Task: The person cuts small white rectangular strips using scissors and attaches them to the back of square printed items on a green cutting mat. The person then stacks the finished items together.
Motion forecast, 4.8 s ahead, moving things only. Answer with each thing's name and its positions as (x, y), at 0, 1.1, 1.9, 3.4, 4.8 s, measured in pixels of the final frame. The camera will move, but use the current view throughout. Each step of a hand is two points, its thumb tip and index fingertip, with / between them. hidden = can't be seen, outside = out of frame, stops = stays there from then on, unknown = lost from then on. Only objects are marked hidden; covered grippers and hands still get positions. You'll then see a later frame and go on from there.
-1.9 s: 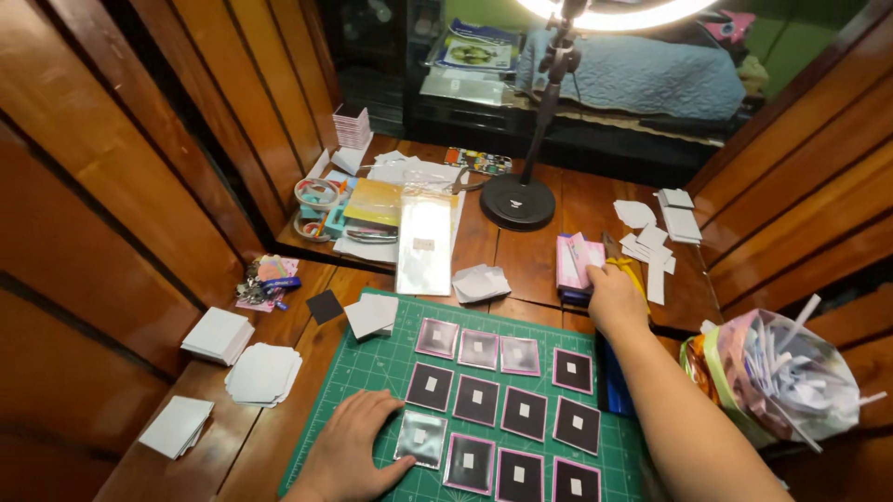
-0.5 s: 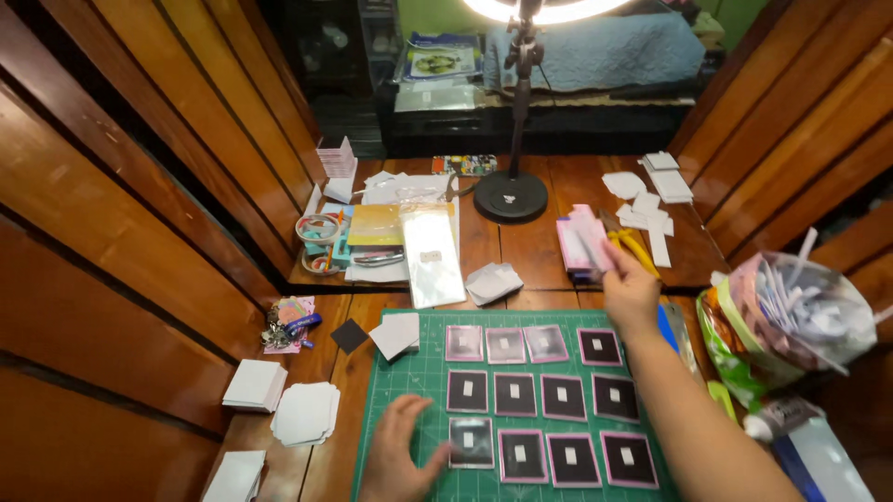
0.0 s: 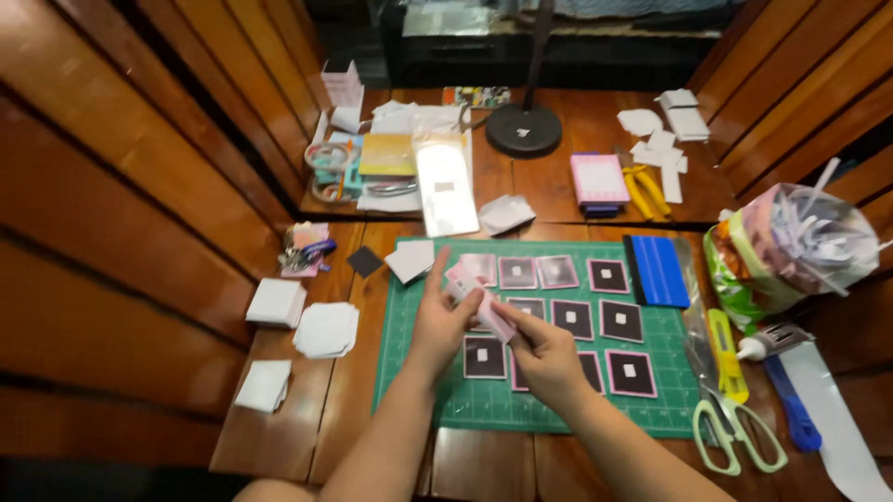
stack of pink printed label cards: (480, 303) (517, 345) (520, 346) (527, 348) (529, 346)
left hand: (480, 293)/(444, 252) (517, 332)/(527, 326) (530, 348)/(518, 330) (529, 340)/(522, 318) (540, 344)/(525, 314)
right hand: (507, 336)/(494, 308) (514, 414)/(518, 296) (527, 415)/(530, 298) (537, 400)/(525, 328) (546, 404)/(535, 330)

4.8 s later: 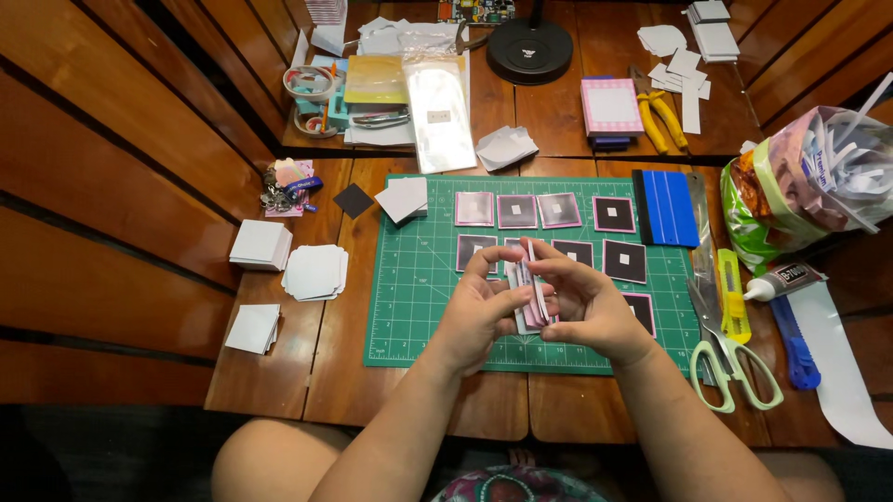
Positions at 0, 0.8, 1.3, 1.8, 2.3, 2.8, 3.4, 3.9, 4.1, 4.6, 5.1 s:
left hand: (537, 285)/(522, 253) (537, 283)/(521, 257) (532, 283)/(522, 255) (542, 286)/(528, 262) (535, 287)/(526, 265) (542, 286)/(529, 263) (535, 294)/(527, 272) (544, 292)/(528, 271) stops

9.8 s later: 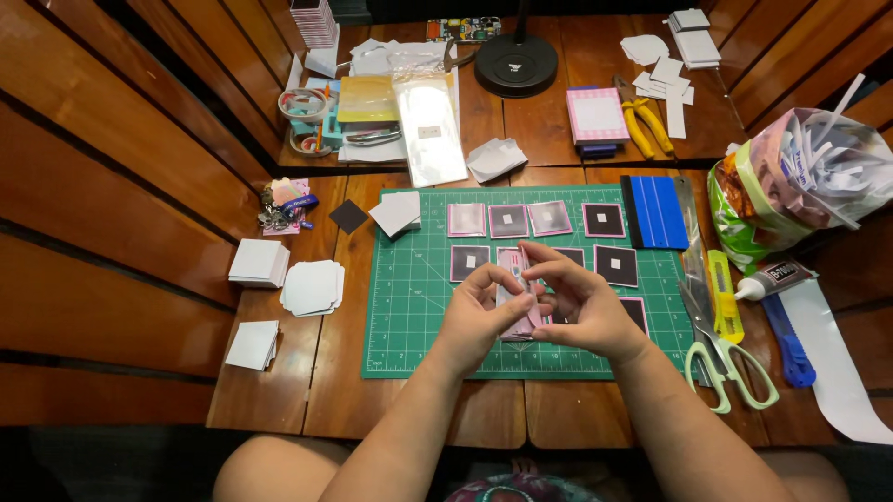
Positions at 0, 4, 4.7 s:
stack of pink printed label cards: (518, 293) (468, 285) (456, 297)
left hand: (540, 295)/(524, 286) (476, 294)/(448, 247) (472, 280)/(470, 274)

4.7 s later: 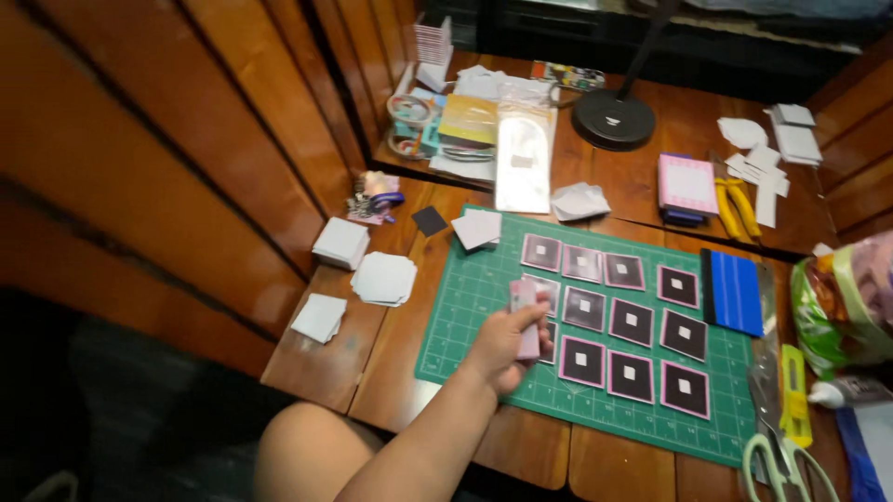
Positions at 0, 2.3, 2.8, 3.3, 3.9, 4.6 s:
stack of pink printed label cards: (525, 319) (691, 398) (715, 410) (713, 421) (697, 330) (660, 328)

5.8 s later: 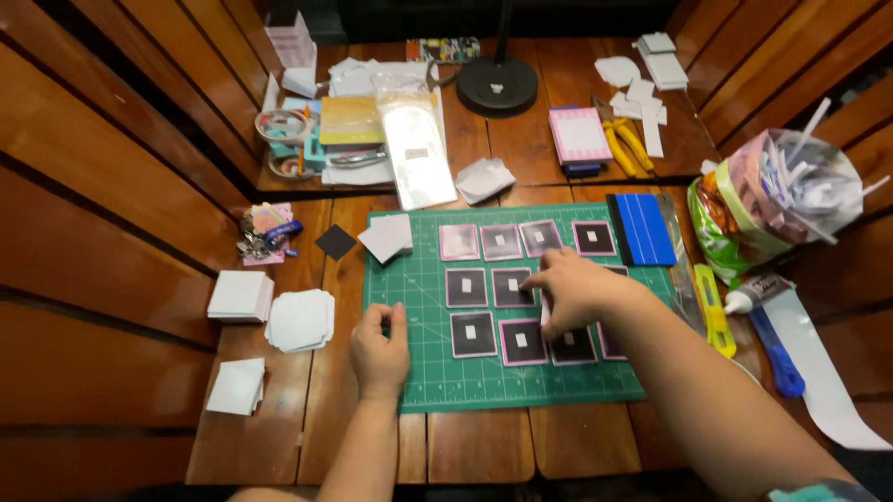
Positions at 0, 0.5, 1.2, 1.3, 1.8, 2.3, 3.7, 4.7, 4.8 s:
stack of pink printed label cards: (546, 310) (486, 262) (487, 346) (489, 364) (634, 357) (663, 366) hidden (674, 359) (674, 359)
bagged black square magnet with pale border: (473, 333) (473, 333) (473, 333) (473, 333) (473, 333) (473, 333) (477, 351) (470, 293) (468, 290)
bagged black square magnet with pink border: (613, 339) (613, 339) (613, 339) (613, 339) (613, 339) (613, 339) (620, 336) (602, 280) (601, 280)
left hand: (398, 305)/(396, 324) (399, 304)/(397, 325) (403, 304)/(397, 324) (403, 304)/(398, 324) (402, 310)/(399, 325) (407, 313)/(401, 331) (472, 384)/(461, 323) (471, 327)/(455, 283) (466, 320)/(455, 276)
right hand: (546, 337)/(526, 289) (485, 285)/(462, 234) (487, 373)/(465, 318) (492, 394)/(474, 347) (620, 400)/(625, 320) (649, 396)/(664, 334) (637, 360)/(611, 320) (603, 305)/(588, 275) (604, 306)/(590, 278)

